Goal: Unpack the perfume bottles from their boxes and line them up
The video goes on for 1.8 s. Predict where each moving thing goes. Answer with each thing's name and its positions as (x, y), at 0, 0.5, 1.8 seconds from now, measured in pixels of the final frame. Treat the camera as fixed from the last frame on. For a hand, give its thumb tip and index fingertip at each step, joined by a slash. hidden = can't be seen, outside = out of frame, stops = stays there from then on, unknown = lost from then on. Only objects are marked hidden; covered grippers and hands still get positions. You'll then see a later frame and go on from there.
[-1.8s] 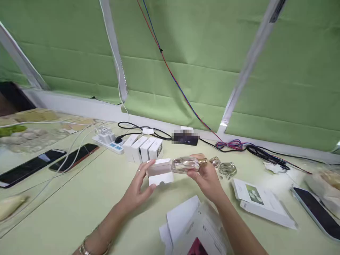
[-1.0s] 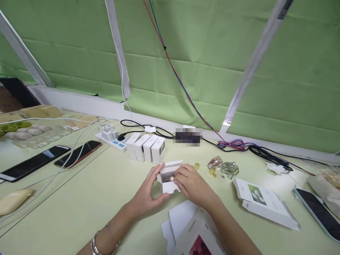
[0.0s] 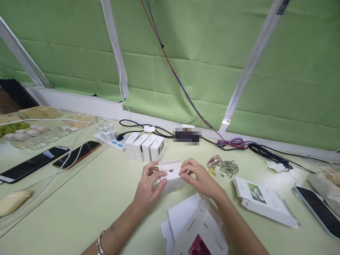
left hand: (163, 178)/(166, 176) (163, 180)/(155, 174) (160, 178)/(165, 175)
right hand: (182, 174)/(181, 177) (179, 172)/(181, 165) (182, 176)/(181, 174)

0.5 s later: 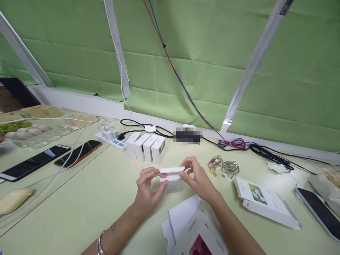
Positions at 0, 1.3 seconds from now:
left hand: (164, 180)/(156, 173) (162, 178)/(166, 174)
right hand: (181, 172)/(182, 165) (183, 175)/(182, 173)

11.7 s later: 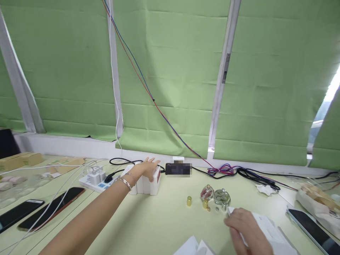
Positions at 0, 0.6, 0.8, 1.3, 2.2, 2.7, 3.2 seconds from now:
small white perfume box: (155, 182) (169, 207) (167, 216) (166, 218) (164, 220) (165, 219) (163, 222)
gold bottle cap: (189, 201) (189, 201) (189, 198) (188, 191) (162, 217) (163, 216) hidden
left hand: (151, 183)/(161, 163) (170, 220)/(170, 185) (165, 212)/(167, 186) (159, 231)/(162, 217) (145, 231)/(155, 232) (154, 226)/(158, 225) (157, 212)/(157, 214)
right hand: (227, 225)/(220, 226) (167, 231)/(164, 208) (181, 219)/(174, 200) (187, 193)/(184, 189) (169, 218)/(161, 224) (176, 220)/(165, 211) (180, 211)/(174, 215)

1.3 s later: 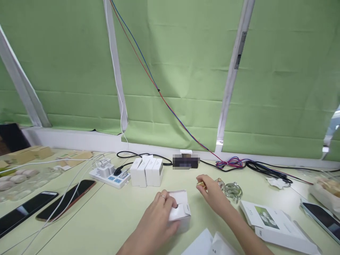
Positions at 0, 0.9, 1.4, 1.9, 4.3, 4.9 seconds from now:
small white perfume box: (180, 211) (177, 213) (179, 211) (177, 214) (168, 172) (168, 172)
gold bottle cap: (201, 184) (176, 210) (177, 210) hidden hidden hidden
white carton with pink flower picture: (223, 245) (223, 245) (223, 245) (223, 245) hidden (187, 212)
plain white inner box liner: (199, 244) (199, 244) (199, 244) (199, 244) hidden (182, 195)
left hand: (174, 224)/(176, 210) (159, 224)/(170, 225) (168, 219)/(172, 218) (171, 206)/(170, 207) unknown
right hand: (199, 186)/(195, 182) (183, 212)/(176, 218) (192, 214)/(179, 205) (195, 205)/(189, 209) outside/(230, 230) (199, 224)/(194, 206)

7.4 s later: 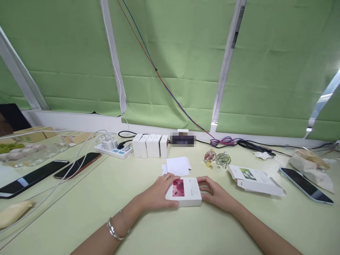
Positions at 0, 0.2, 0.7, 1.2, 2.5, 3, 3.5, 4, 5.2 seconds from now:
white carton with pink flower picture: (184, 191) (184, 192) (198, 190) (217, 179) stops
plain white inner box liner: (177, 166) (177, 166) (178, 167) (176, 176) (180, 180) (175, 185) (177, 189) (174, 187) (176, 184)
left hand: (178, 208)/(181, 178) (178, 209)/(181, 179) (175, 184)/(175, 171) (174, 191)/(167, 169) (188, 199)/(191, 183) (177, 205)/(177, 174) (180, 207)/(182, 177) (170, 203)/(173, 167) (164, 189)/(171, 176)
right hand: (199, 195)/(196, 182) (200, 196)/(196, 182) (211, 203)/(199, 184) (203, 192)/(200, 178) unknown

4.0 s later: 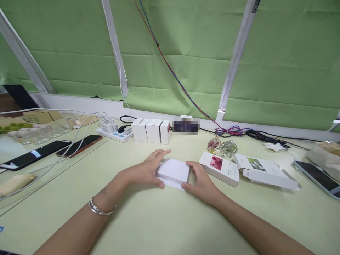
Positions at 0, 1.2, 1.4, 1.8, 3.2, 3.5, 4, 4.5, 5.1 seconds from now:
white carton with pink flower picture: (220, 168) (220, 168) (220, 168) (220, 168) (191, 176) (193, 176) (196, 177) stops
plain white inner box liner: (173, 173) (176, 171) (176, 168) (170, 164) (164, 163) (167, 167) (178, 165) (172, 162) (179, 166)
left hand: (165, 187)/(171, 152) (160, 173)/(168, 160) (162, 176)/(165, 148) (179, 188)/(187, 169) (182, 181)/(190, 173) (182, 195)/(190, 175) (190, 190)/(191, 167) (189, 186)/(194, 167) (191, 193)/(202, 181)
right hand: (185, 184)/(185, 164) (185, 185)/(186, 167) (184, 183)/(190, 162) (180, 186)/(192, 157) (184, 199)/(187, 158) (184, 198)/(188, 158) (187, 195)/(188, 159) (185, 193)/(189, 157) (185, 194)/(190, 157)

